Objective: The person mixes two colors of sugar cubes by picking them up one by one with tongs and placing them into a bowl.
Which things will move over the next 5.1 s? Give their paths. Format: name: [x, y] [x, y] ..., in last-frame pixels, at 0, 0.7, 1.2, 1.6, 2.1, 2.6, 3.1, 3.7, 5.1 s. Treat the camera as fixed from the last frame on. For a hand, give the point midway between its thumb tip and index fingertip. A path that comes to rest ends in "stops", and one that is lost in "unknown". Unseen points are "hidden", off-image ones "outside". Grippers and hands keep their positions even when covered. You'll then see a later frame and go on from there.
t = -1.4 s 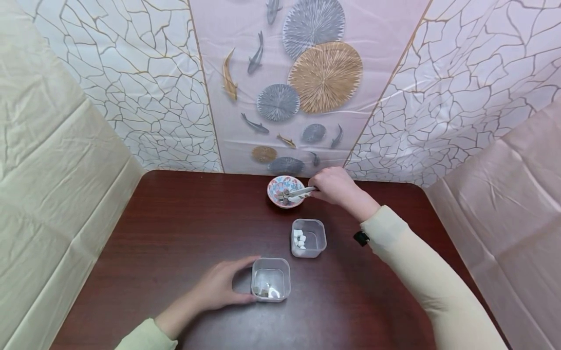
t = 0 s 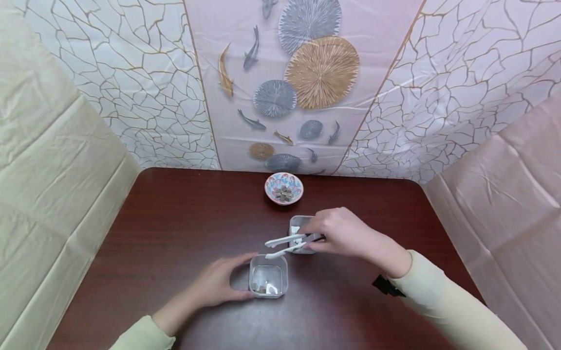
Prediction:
white tongs: [292, 242] [276, 272] [276, 266] [284, 269] [277, 273] [274, 263] stops
right hand: [308, 240] [295, 271] [292, 266] [307, 267] [297, 270] [292, 259] [297, 259] [296, 266] [296, 261]

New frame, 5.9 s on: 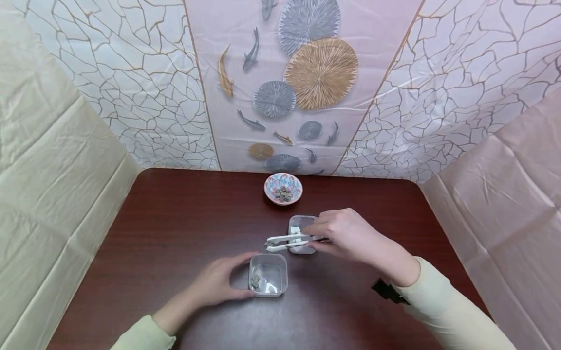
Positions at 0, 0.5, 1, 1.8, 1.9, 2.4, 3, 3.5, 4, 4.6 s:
white tongs: [294, 241] [301, 210] [302, 186] [295, 184] [295, 185] [298, 191] [292, 238] [282, 264] [273, 267] [272, 265]
brown sugar cube: [267, 244] [275, 212] [280, 189] [277, 188] [277, 190] hidden hidden hidden hidden hidden
right hand: [311, 239] [318, 210] [314, 188] [307, 186] [307, 186] [308, 192] [308, 235] [298, 260] [292, 264] [291, 261]

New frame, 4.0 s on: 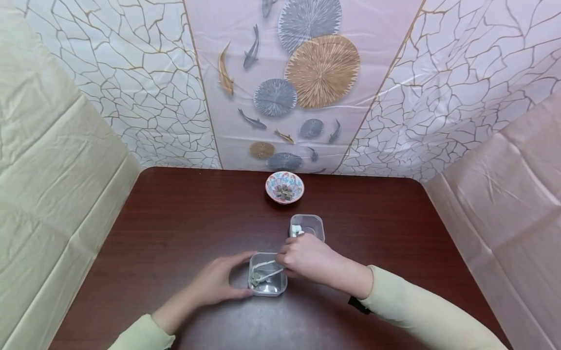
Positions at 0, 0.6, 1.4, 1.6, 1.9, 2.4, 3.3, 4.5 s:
white tongs: [273, 266] [273, 264] [270, 269] [271, 268] [276, 265] [286, 249] [298, 198] [292, 185]
brown sugar cube: hidden [257, 273] [255, 275] [256, 274] [257, 270] [261, 252] [276, 198] [277, 189]
right hand: [293, 263] [292, 260] [288, 266] [291, 266] [295, 262] [303, 248] [314, 198] [305, 186]

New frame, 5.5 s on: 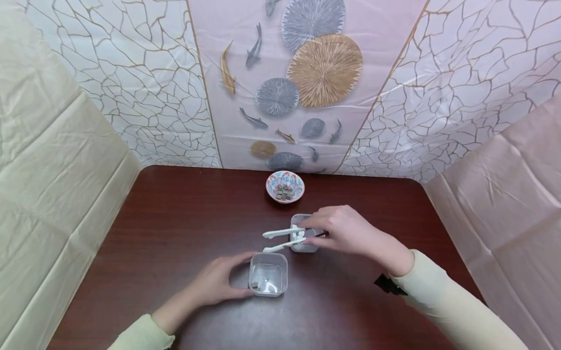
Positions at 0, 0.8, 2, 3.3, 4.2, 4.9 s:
white tongs: [291, 237] [277, 269] [275, 268] [273, 270] [289, 244] [300, 200]
brown sugar cube: [255, 285] [255, 285] [255, 285] [257, 278] [266, 246] [277, 200]
right hand: [307, 234] [296, 267] [291, 266] [291, 269] [309, 243] [317, 201]

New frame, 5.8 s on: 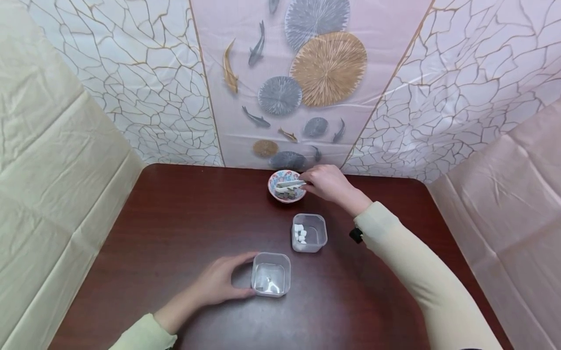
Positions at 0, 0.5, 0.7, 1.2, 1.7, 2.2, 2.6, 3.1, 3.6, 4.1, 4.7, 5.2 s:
white tongs: [295, 184] [293, 185] [295, 185] [307, 186] [320, 193] [333, 208] [339, 217] [332, 225] [325, 227] [320, 226] stops
left hand: [263, 270] [263, 269] [263, 270] [259, 268] [256, 244] [269, 227] [283, 222] [300, 225] [306, 227] stops
right hand: [307, 185] [304, 184] [307, 184] [321, 186] [334, 193] [349, 209] [355, 219] [345, 225] [338, 227] [333, 226] stops

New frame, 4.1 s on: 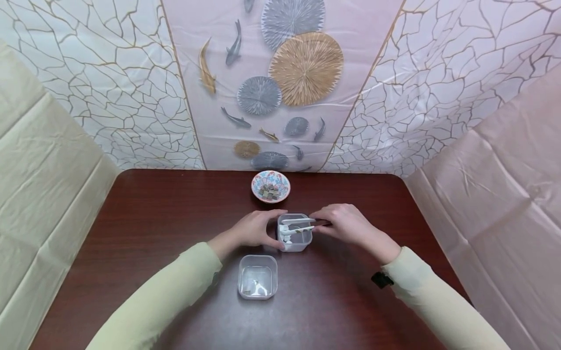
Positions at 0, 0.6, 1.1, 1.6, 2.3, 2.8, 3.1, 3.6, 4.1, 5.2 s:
white tongs: [304, 225] [303, 223] [304, 223] [305, 224] [304, 223] [309, 220] [314, 207] [307, 185] [296, 180] [314, 218]
white sugar cube: hidden hidden [283, 228] [284, 229] [282, 226] [286, 224] [290, 208] [284, 186] [275, 182] [273, 183]
right hand: [317, 224] [315, 222] [315, 223] [316, 224] [315, 223] [322, 219] [329, 206] [319, 184] [307, 180] [328, 216]

